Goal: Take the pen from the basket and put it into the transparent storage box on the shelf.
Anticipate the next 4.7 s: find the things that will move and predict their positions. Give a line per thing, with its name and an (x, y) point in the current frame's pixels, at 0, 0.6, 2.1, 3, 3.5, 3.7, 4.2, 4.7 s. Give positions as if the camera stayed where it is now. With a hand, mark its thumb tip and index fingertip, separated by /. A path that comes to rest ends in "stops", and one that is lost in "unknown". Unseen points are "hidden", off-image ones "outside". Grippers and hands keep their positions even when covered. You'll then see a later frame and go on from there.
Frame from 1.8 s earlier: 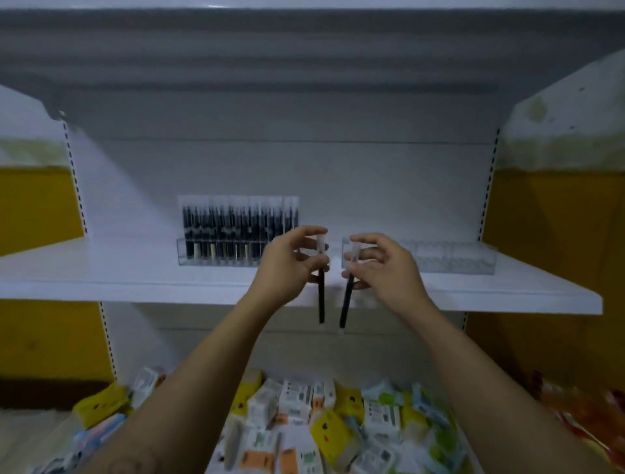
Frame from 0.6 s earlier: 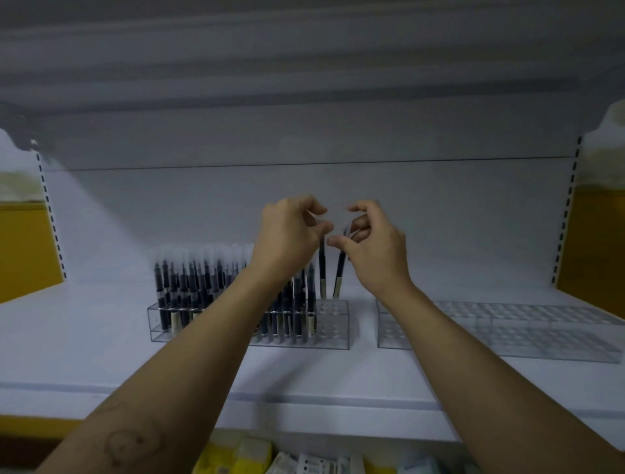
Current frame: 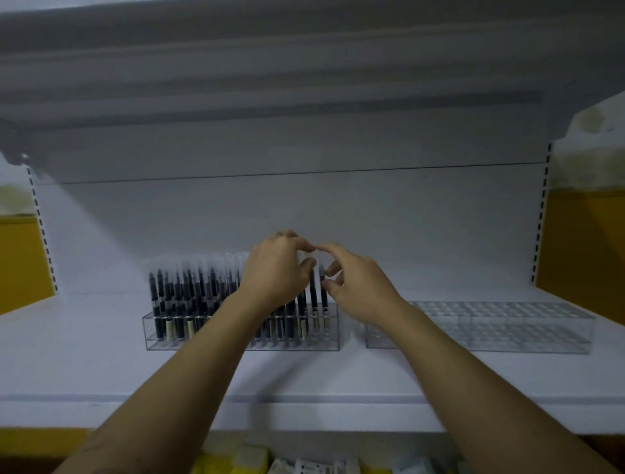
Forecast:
left hand: (313, 254)/(312, 243) (303, 332)/(303, 297) outside outside outside outside outside outside
right hand: (322, 278)/(314, 241) (323, 339)/(325, 294) outside outside outside outside outside outside

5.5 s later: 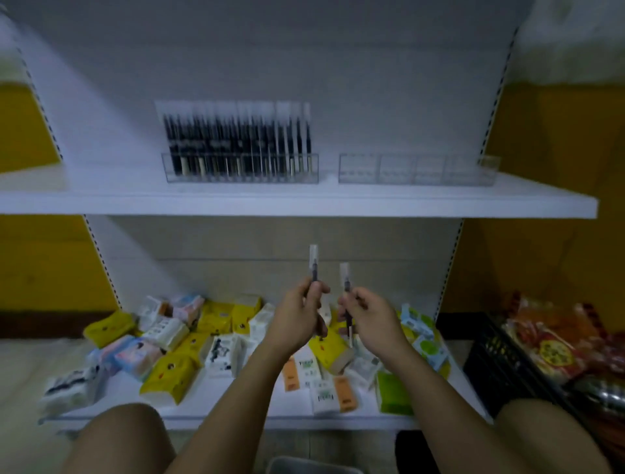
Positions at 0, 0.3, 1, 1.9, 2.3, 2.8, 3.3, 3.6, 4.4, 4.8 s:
black pen with clear cap: (314, 285) (307, 237) (294, 140) (304, 104) (301, 107) (298, 111) (300, 136) (299, 132) (299, 132) hidden
black pen with clear cap: (348, 305) (344, 252) (334, 156) (316, 121) (308, 146) stops
left hand: (318, 282)/(326, 294) (314, 236)/(310, 212) (304, 103)/(310, 90) (313, 79)/(308, 70) (307, 75)/(300, 66) (301, 79)/(296, 68) (306, 104)/(302, 96) (299, 111)/(296, 87) (301, 264)/(297, 250) (315, 371)/(303, 347)
right hand: (342, 295)/(339, 310) (338, 235)/(340, 226) (332, 121)/(338, 84) (315, 92)/(323, 67) (308, 128)/(303, 94) (313, 138)/(308, 91) (317, 140)/(306, 91) (310, 139)/(319, 85) (322, 262)/(321, 243) (326, 376)/(328, 348)

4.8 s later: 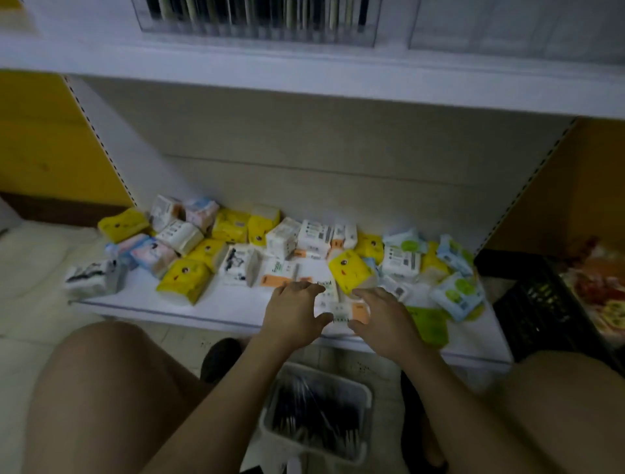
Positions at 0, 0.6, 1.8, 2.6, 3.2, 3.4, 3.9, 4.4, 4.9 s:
black pen with clear cap: hidden hidden hidden hidden hidden (308, 386) (321, 353) (334, 290) (363, 110)
black pen with clear cap: hidden hidden hidden hidden hidden (344, 389) (340, 370) (358, 292) (394, 118)
left hand: (334, 312)/(323, 282) (312, 416)/(307, 408) (300, 416)/(306, 417) (303, 397)/(307, 405) (306, 403)/(311, 406) (310, 381)/(314, 393) (323, 337)/(330, 337) (346, 258)/(350, 235) (382, 47)/(377, 2)
right hand: (346, 318)/(352, 286) (343, 420)/(344, 414) (339, 438)/(342, 444) (341, 421)/(342, 436) (327, 411)/(333, 420) (339, 395)/(344, 389) (341, 348)/(344, 326) (351, 270)/(361, 241) (382, 71)/outside

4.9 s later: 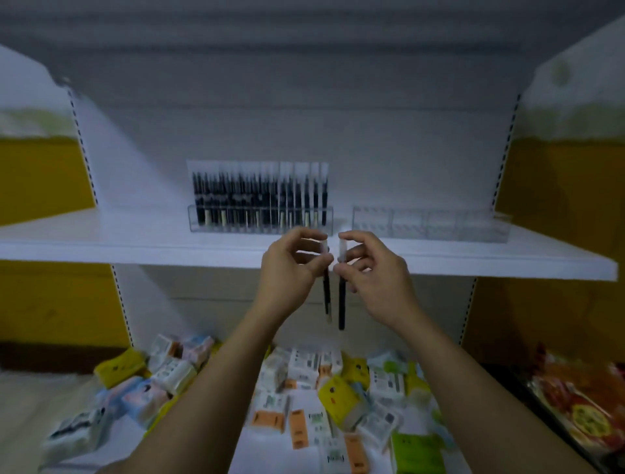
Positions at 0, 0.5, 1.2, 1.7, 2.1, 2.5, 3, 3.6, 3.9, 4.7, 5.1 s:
black pen with clear cap: (326, 281) (322, 199) (318, 168) (318, 169) (319, 179) (315, 194) stops
black pen with clear cap: (342, 285) (336, 203) (328, 178) (324, 194) stops
left hand: (331, 254)/(326, 240) (325, 171)/(322, 157) (322, 139)/(320, 127) (324, 141)/(324, 129) (327, 147)/(326, 136) (324, 158)/(319, 153) (315, 176)/(313, 151) (326, 287)/(322, 276) (328, 386)/(319, 366) outside outside
right hand: (333, 263)/(338, 236) (333, 181)/(343, 155) (326, 158)/(332, 138) (323, 188)/(326, 150) (324, 194)/(330, 153) (324, 197)/(330, 153) (325, 199)/(341, 155) (344, 299)/(348, 283) (346, 394)/(346, 370) outside outside

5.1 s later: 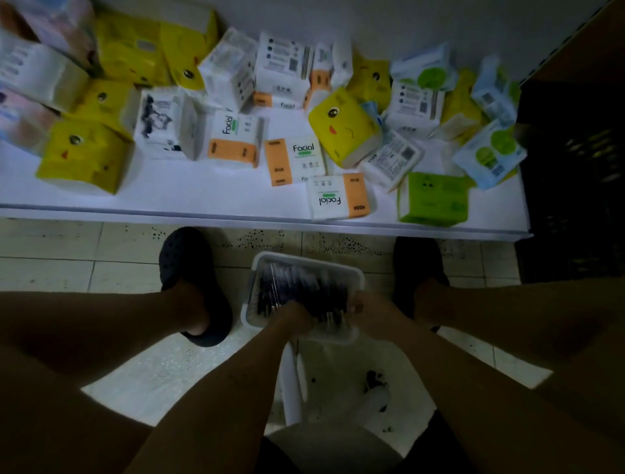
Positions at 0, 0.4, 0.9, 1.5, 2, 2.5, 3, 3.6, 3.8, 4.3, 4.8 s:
black pen with clear cap: hidden hidden hidden (293, 279) (311, 248) (424, 214) hidden hidden hidden hidden hidden
black pen with clear cap: hidden hidden hidden (328, 302) (369, 251) (563, 197) hidden hidden hidden hidden hidden
left hand: (308, 317)/(305, 317) (294, 313)/(297, 315) (278, 301)/(282, 303) (290, 283)/(297, 285) (317, 229)/(323, 240) (471, 56)/(450, 81) unknown
right hand: (349, 312)/(348, 316) (317, 319)/(315, 322) (310, 315)/(318, 329) (330, 305)/(321, 305) (357, 246)/(351, 252) (553, 127)/(493, 173) unknown

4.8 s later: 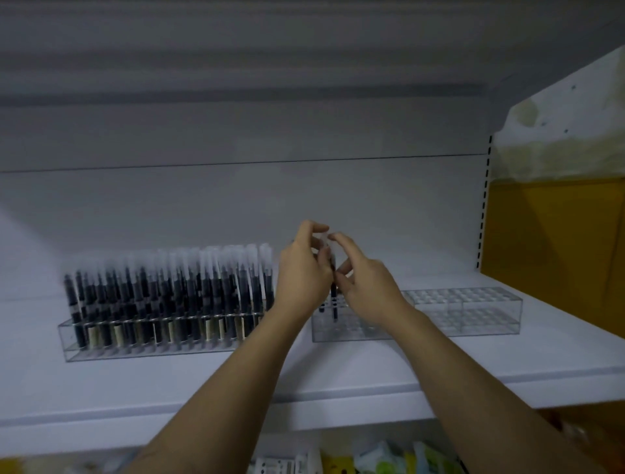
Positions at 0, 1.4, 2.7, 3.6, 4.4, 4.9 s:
black pen with clear cap: (323, 277) (329, 257) stops
black pen with clear cap: (334, 283) (340, 258) stops
left hand: (324, 243)/(329, 229) outside/(292, 456) outside outside outside outside
right hand: (333, 271)/(327, 233) outside/(335, 437) outside outside outside outside

